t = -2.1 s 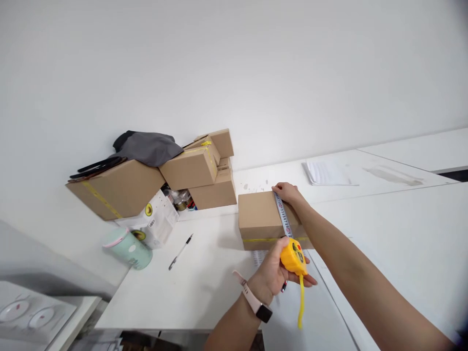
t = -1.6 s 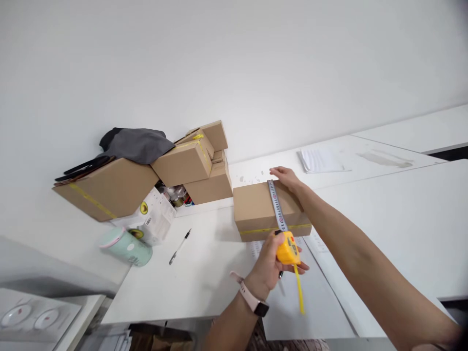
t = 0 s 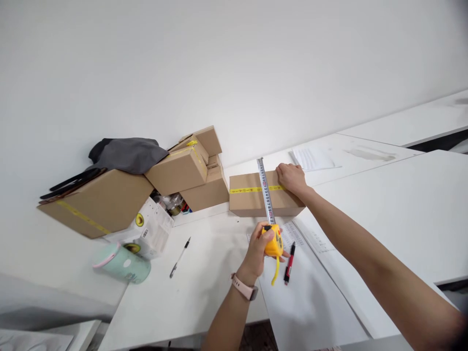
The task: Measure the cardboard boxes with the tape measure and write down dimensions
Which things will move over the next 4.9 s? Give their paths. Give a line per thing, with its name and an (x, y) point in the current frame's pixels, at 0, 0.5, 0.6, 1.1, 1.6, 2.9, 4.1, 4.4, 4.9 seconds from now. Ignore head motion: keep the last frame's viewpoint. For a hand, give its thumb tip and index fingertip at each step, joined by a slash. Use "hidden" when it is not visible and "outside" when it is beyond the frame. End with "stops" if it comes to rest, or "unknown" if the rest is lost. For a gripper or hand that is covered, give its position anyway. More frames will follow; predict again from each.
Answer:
yellow tape measure: (273, 242) (277, 255) (277, 254) (276, 255) (277, 259) (288, 300) (244, 229) (240, 204) (238, 205)
cardboard box with yellow tape: (265, 193) (266, 195) (265, 195) (264, 195) (264, 197) (263, 207) stops
red and black pen: (290, 263) (290, 263) (290, 263) (290, 263) (290, 263) (290, 263) (297, 266) (304, 271) (329, 279)
left hand: (274, 231)/(274, 227) (279, 243)/(278, 241) (279, 244)/(277, 241) (279, 246)/(277, 241) (281, 249)/(276, 242) (306, 326)/(289, 281) (258, 241)/(237, 217) (246, 207)/(239, 192) (286, 300)/(276, 269)
right hand: (279, 168)/(277, 173) (273, 169)/(277, 177) (270, 169)/(277, 177) (265, 171)/(277, 174) (266, 172)/(278, 176) (314, 215)/(308, 212) (287, 261)/(296, 267) (303, 265)/(300, 262) (316, 272)/(323, 272)

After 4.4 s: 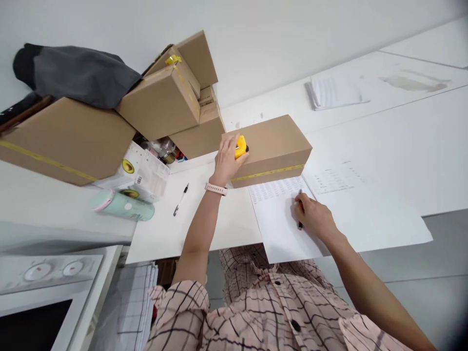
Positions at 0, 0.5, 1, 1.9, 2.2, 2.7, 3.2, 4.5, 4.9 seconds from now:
red and black pen: (300, 209) (327, 214) (282, 199) (274, 199) (274, 198) (275, 199) (275, 198) (273, 198) (299, 200)
left hand: (247, 149)/(239, 132) (278, 230)/(272, 208) (268, 221)/(270, 211) stops
right hand: (299, 204)/(296, 202) (313, 210)/(320, 209) (261, 195)/(266, 199) (260, 197)/(269, 204) (261, 197)/(269, 204) (261, 197)/(270, 203) (262, 197)/(270, 203) (264, 196)/(272, 202) (306, 198)/(297, 191)

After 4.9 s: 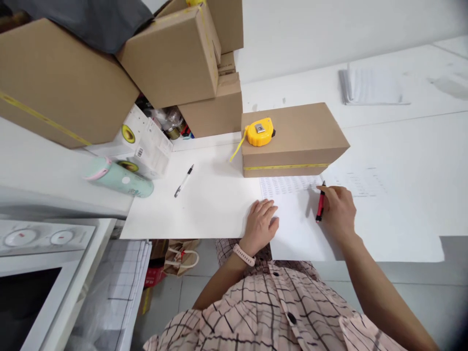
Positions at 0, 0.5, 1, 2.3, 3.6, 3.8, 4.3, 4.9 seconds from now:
yellow tape measure: (260, 132) (260, 133) (300, 198) (222, 131) (239, 171) (285, 212) (301, 182) (289, 196)
left hand: (277, 218)/(280, 210) (271, 139)/(260, 114) (323, 212)/(308, 174) (226, 122)/(219, 118) (255, 168)/(253, 161) (302, 203)/(297, 200) (331, 159)/(323, 172) (304, 183)/(295, 179)
right hand: (323, 200)/(314, 191) (331, 200)/(322, 191) (351, 194)/(323, 190) (321, 120)/(325, 129) (339, 96)/(337, 110) (303, 100)/(305, 111) (292, 103)/(286, 112) (335, 80)/(320, 87)

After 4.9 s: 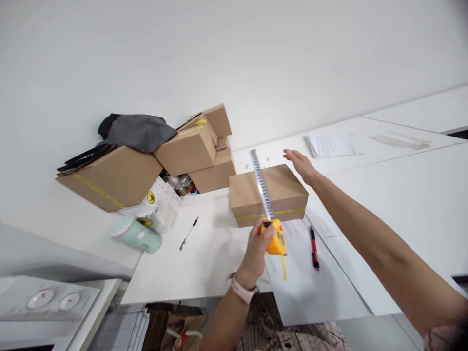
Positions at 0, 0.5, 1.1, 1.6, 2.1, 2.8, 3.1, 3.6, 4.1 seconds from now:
yellow tape measure: (275, 239) (230, 219) (267, 238) (289, 251) (290, 251) (284, 267) (282, 275) (295, 299) (285, 277)
left hand: (273, 225)/(273, 222) (229, 211)/(230, 209) (274, 232)/(268, 223) (298, 243)/(289, 241) (299, 246)/(291, 240) (294, 271)/(285, 252) (293, 283)/(283, 261) (310, 325)/(297, 282) (300, 298)/(273, 248)
right hand: (287, 153)/(282, 155) (301, 173)/(295, 173) (291, 160)/(288, 165) (288, 163)/(272, 158) (284, 165)/(269, 162) (277, 171)/(273, 165) (281, 201)/(280, 191) (343, 198)/(331, 197) (294, 254)/(289, 250)

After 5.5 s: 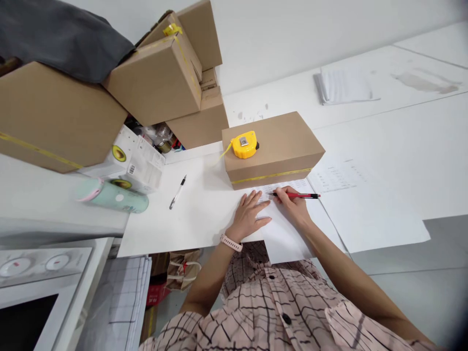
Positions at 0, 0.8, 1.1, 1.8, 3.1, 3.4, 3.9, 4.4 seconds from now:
red and black pen: (297, 196) (286, 196) (286, 196) (287, 195) (288, 195) (288, 195) (319, 202) (316, 198)
left hand: (269, 219)/(270, 202) (264, 212)/(269, 205) (264, 212)/(268, 205) (264, 212)/(267, 205) (264, 212)/(268, 205) (264, 212)/(268, 205) (263, 212)/(267, 205) (248, 159)/(239, 145)
right hand: (278, 188)/(276, 195) (268, 193)/(277, 200) (269, 193)/(278, 200) (269, 194)/(278, 200) (271, 193)/(280, 200) (271, 193)/(280, 200) (307, 191)/(305, 186) (327, 194)/(317, 181)

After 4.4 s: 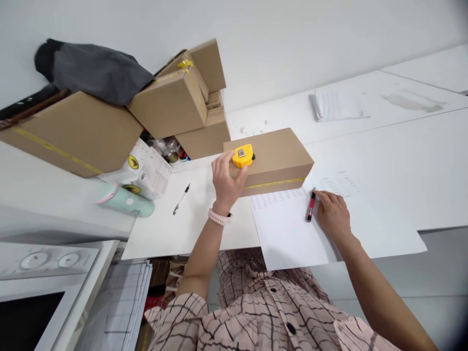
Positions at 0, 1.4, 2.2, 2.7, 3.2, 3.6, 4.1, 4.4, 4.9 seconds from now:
yellow tape measure: (243, 156) (208, 161) (214, 159) (216, 162) (279, 201) (289, 198) (277, 206) (228, 206) (224, 175)
left hand: (245, 169)/(237, 156) (205, 151)/(206, 154) (212, 151)/(213, 154) (214, 158)/(214, 155) (285, 194)/(288, 197) (302, 184)/(298, 191) (288, 199)/(285, 195) (235, 206)/(227, 196) (227, 170)/(224, 164)
right hand: (323, 204)/(313, 191) (297, 139)/(304, 141) (293, 143)/(296, 150) (302, 137)/(306, 145) (264, 129)/(266, 134) (265, 132)/(265, 137) (288, 109)/(280, 114) (326, 143)/(313, 147) (299, 123)/(298, 126)

